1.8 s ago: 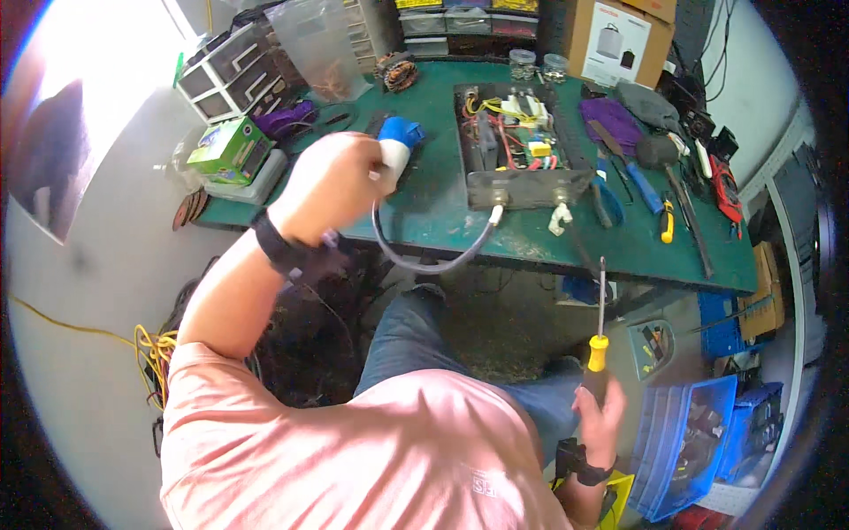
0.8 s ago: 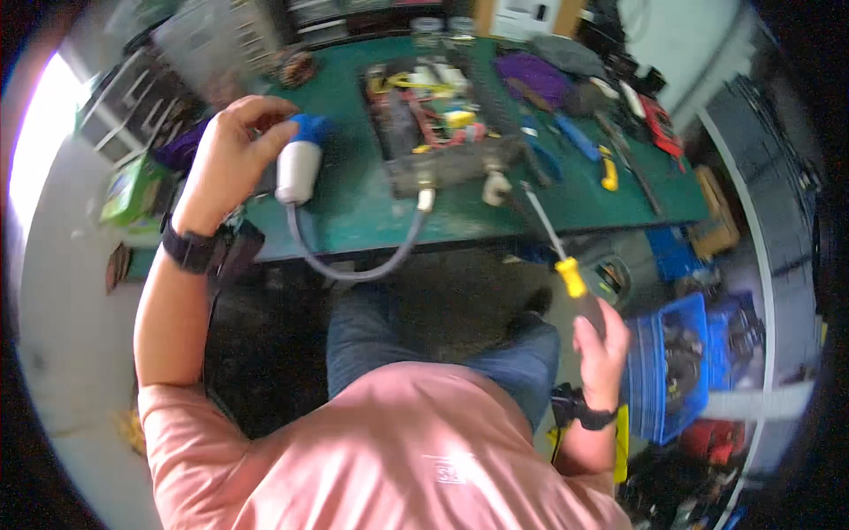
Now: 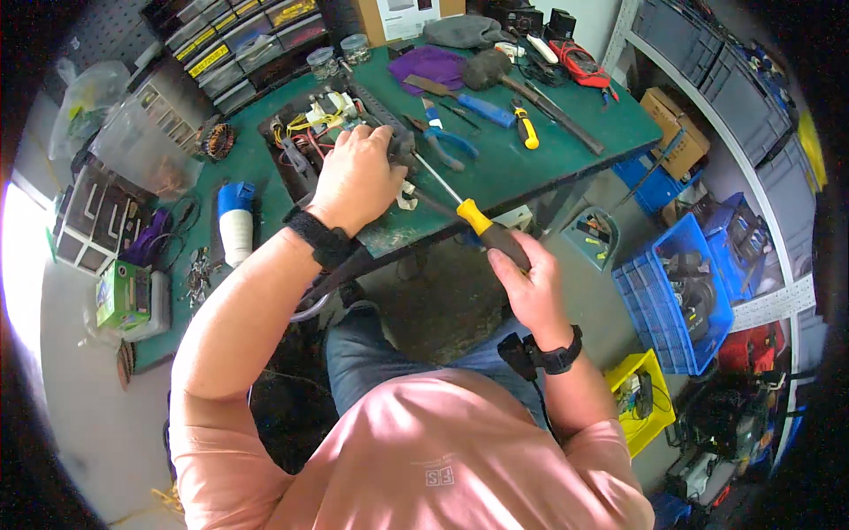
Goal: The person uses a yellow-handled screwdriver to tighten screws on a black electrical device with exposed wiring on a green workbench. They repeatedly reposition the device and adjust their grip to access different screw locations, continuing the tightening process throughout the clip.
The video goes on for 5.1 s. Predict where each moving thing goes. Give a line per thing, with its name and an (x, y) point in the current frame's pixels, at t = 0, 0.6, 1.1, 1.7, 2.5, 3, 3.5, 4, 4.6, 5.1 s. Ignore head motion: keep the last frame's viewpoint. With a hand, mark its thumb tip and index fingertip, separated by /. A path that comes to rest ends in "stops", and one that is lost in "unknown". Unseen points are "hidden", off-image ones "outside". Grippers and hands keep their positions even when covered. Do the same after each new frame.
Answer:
yellow-handled screwdriver: (474, 216) (473, 214) (471, 216) (467, 212) (471, 210) (468, 211) (473, 209) (474, 206) (494, 197) (499, 193)
left hand: (397, 170)/(385, 131) (412, 166)/(388, 146) (408, 167)/(387, 145) (397, 168)/(388, 150) (392, 165)/(388, 150) (399, 167)/(386, 144) (397, 165)/(386, 146) (397, 164)/(385, 147) (410, 168)/(402, 149) (406, 156)/(402, 150)
right hand: (491, 253)/(499, 239) (490, 252)/(496, 240) (488, 250)/(492, 241) (483, 255)/(508, 220) (492, 251)/(518, 221) (491, 251)/(515, 225) (492, 253)/(528, 220) (503, 246)/(530, 216) (535, 223)/(556, 193) (529, 229)/(554, 199)

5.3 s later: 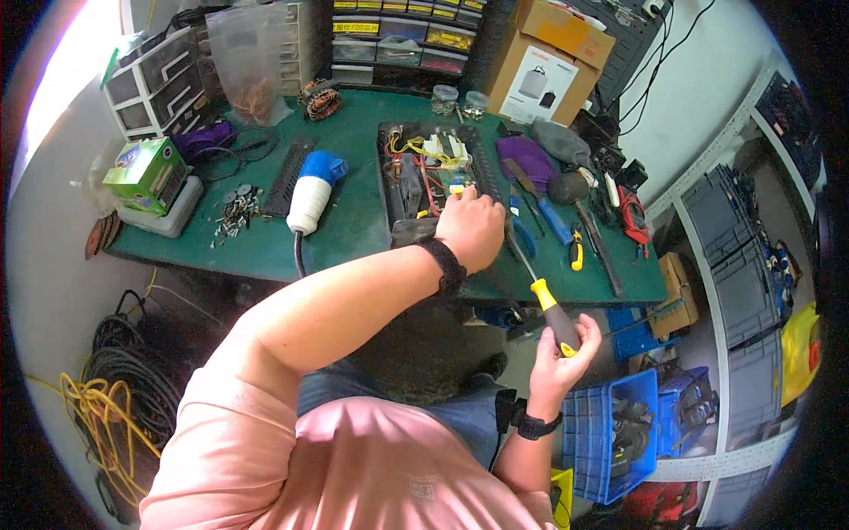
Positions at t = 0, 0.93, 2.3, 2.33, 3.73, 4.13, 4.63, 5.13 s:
left hand: (489, 229)/(486, 220) (481, 233)/(482, 217) (500, 236)/(501, 231) (503, 239)/(502, 234) (506, 244)/(501, 239) stops
right hand: (562, 326)/(586, 312) (552, 326)/(576, 314) (542, 328)/(566, 318) (543, 332)/(564, 320) (561, 323)/(586, 307) (553, 324)/(586, 310) (561, 328)/(589, 310) (550, 328)/(585, 307)

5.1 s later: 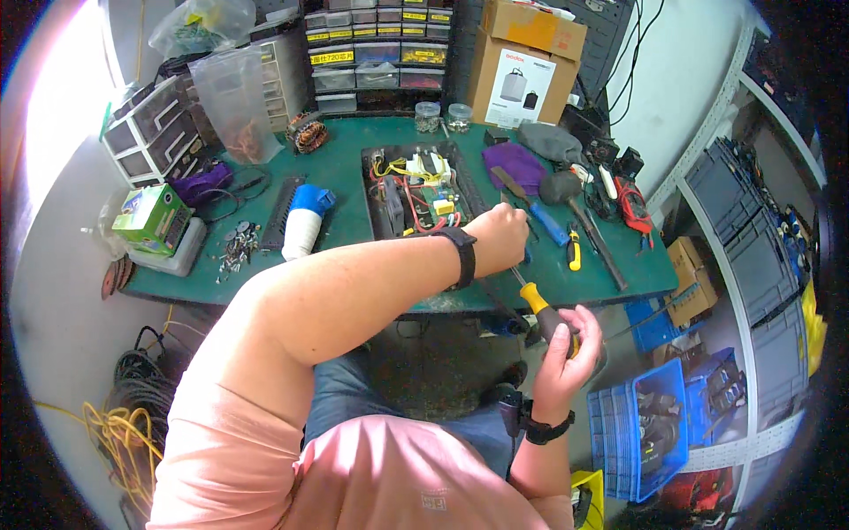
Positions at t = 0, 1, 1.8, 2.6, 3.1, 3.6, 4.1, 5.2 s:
yellow-handled screwdriver: (533, 297) (531, 301) (534, 298) (538, 298) (539, 305) (542, 315) (526, 300) (516, 305)
left hand: (500, 253)/(495, 247) (496, 250)/(491, 243) (491, 251)/(486, 246) (478, 230)/(483, 229) (483, 237)/(481, 234) (495, 204)/(495, 196) (448, 250)/(444, 244) (432, 230)/(428, 222)
right hand: (546, 334)/(581, 309) (547, 332)/(575, 315) (554, 331)/(578, 316) (543, 331)/(572, 316) (542, 345)/(561, 328) (546, 349)/(565, 336) (530, 332)/(551, 321) (518, 339)/(541, 328)

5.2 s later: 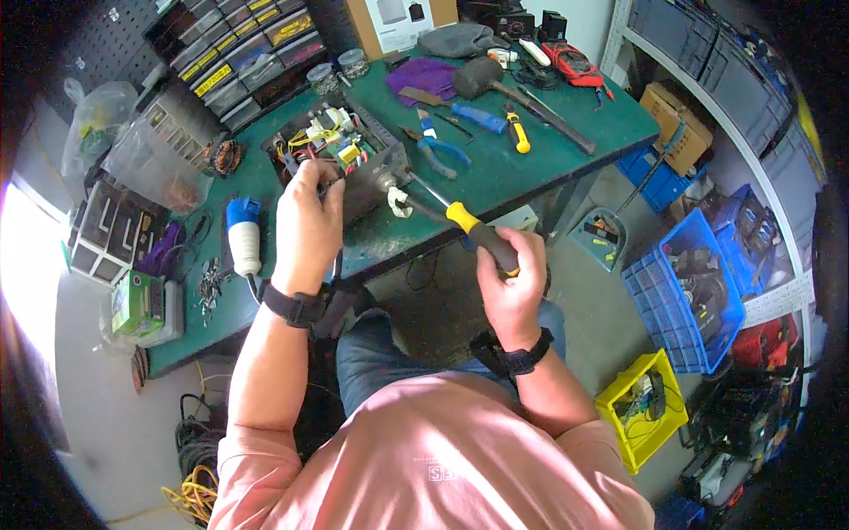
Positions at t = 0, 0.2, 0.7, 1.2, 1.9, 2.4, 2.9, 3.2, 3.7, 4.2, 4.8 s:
left hand: (337, 183)/(330, 179) (316, 189)/(309, 188) (348, 164)/(340, 162) (361, 174)/(351, 172) (363, 176)/(354, 174) (368, 173)/(357, 173) (368, 175)/(356, 174) (367, 175)/(355, 176) (372, 173)/(360, 172) (370, 176)/(358, 173) (365, 171)/(355, 170)
right hand: (483, 252)/(500, 231) (482, 252)/(499, 234) (493, 243)/(494, 231) (488, 244)/(473, 250) (490, 248)/(479, 244) (476, 259)/(484, 234) (472, 257)/(475, 236) (509, 237)/(485, 245) (522, 229)/(507, 235) (514, 235)/(496, 242) (510, 241)/(492, 254)

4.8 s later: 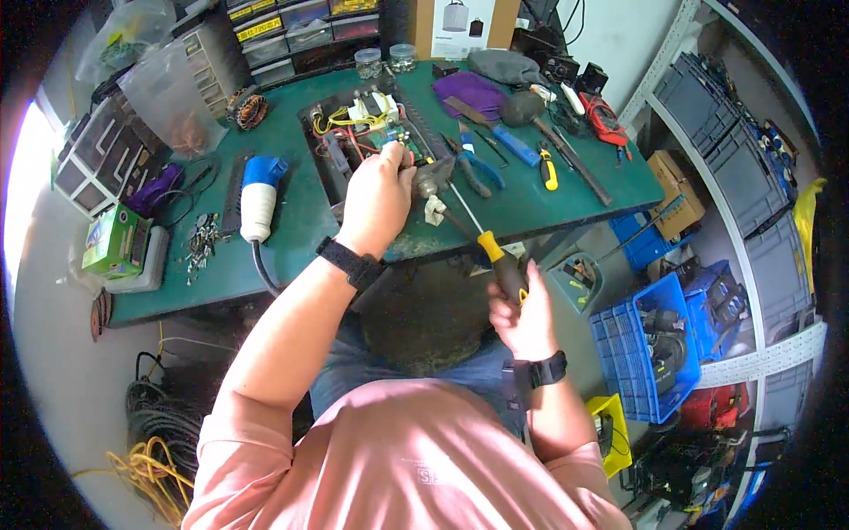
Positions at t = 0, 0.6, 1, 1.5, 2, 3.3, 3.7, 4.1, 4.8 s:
yellow-handled screwdriver: (490, 246) (492, 244) (510, 237) (502, 240) (498, 246) (487, 244) stops
left hand: (411, 167)/(401, 163) (408, 173)/(401, 167) (418, 174)/(415, 168) (420, 172)/(418, 164) (414, 176)/(410, 169) (418, 121)/(423, 119) (420, 132)/(415, 133) stops
right hand: (527, 266)/(505, 275) (534, 256)/(522, 256) (549, 246)/(534, 243) (517, 264)/(511, 256) (534, 261)/(522, 259) (506, 276)/(523, 260) (512, 271)/(510, 261) (506, 272)/(501, 266) (496, 271)/(513, 258)

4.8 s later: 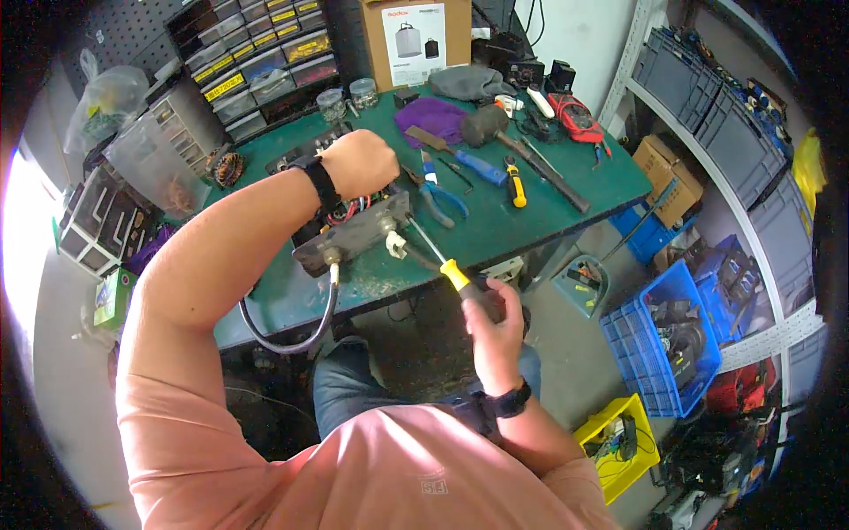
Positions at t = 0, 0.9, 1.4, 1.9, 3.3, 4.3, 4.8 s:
left hand: (374, 174)/(368, 176) (378, 174)/(370, 176) (376, 175)/(370, 176) (378, 175)/(370, 175) (379, 174)/(371, 175) (378, 173)/(371, 174) (338, 144)/(337, 142)

